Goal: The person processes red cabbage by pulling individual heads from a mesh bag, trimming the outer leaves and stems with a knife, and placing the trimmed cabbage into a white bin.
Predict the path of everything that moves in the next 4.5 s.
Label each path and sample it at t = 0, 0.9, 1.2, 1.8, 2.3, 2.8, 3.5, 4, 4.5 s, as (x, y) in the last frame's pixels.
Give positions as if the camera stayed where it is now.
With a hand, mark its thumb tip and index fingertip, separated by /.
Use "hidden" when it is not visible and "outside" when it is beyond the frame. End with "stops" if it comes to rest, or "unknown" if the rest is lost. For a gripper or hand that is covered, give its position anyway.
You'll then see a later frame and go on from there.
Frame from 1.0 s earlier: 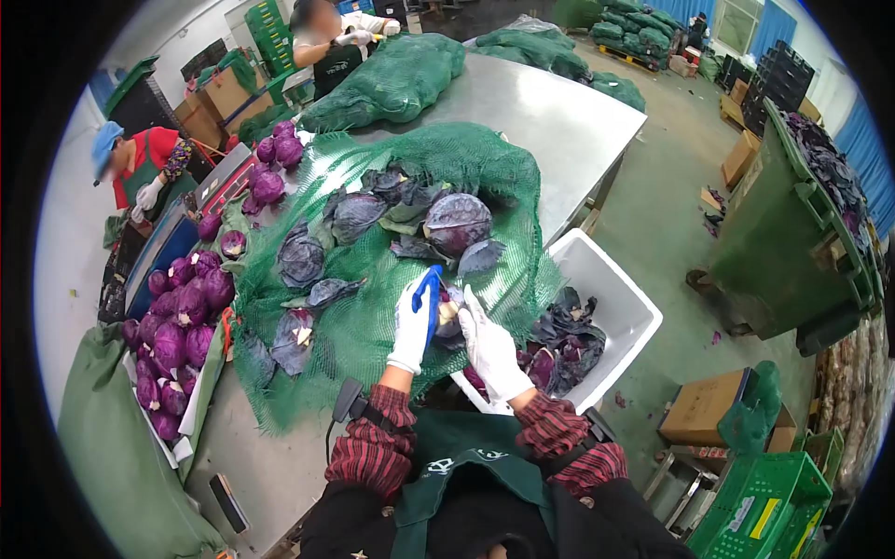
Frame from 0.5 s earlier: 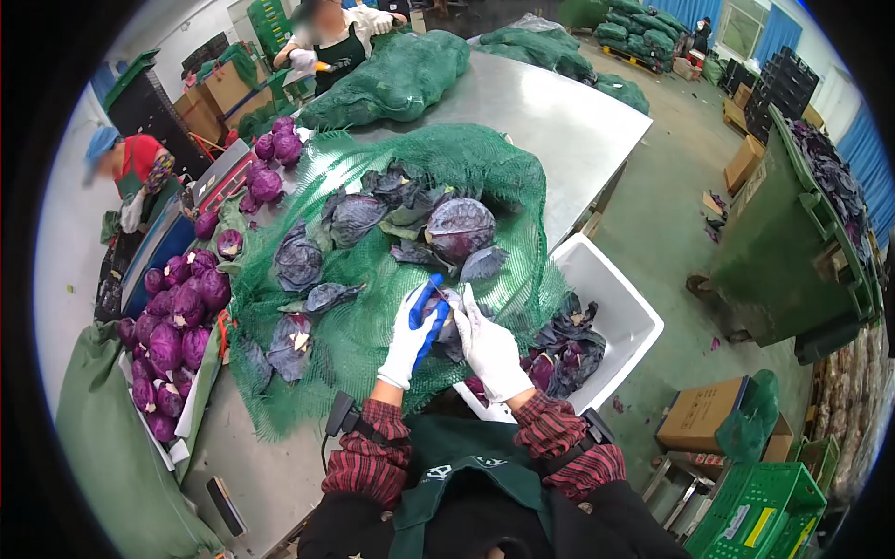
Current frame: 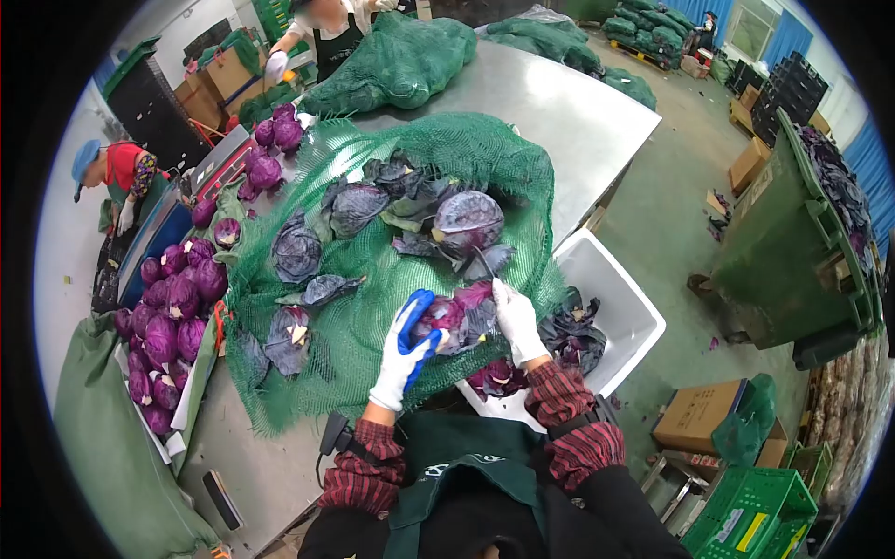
small red cabbage head: (439, 321) (436, 328) (433, 322) (434, 320) (419, 326) (481, 327) (484, 317) (481, 333) (463, 316)
trimming knife: (487, 268) (485, 306) (456, 297) (453, 291) (442, 300) (504, 292) (532, 283) (555, 263) (581, 276)
left hand: (444, 336)/(430, 297) (441, 339)/(424, 306) (447, 334)/(420, 299) (450, 330)/(422, 297) (427, 330)/(409, 298) (496, 358)/(476, 290) (478, 346)/(452, 278) (506, 356)/(484, 288) (433, 312)/(441, 277)
right hand: (494, 284)/(494, 285) (479, 319)/(490, 302) (457, 330)/(463, 310) (457, 318)/(463, 302) (442, 315)/(449, 325) (497, 323)/(514, 287) (514, 303)/(510, 319) (526, 303)/(543, 276) (555, 295)/(572, 289)

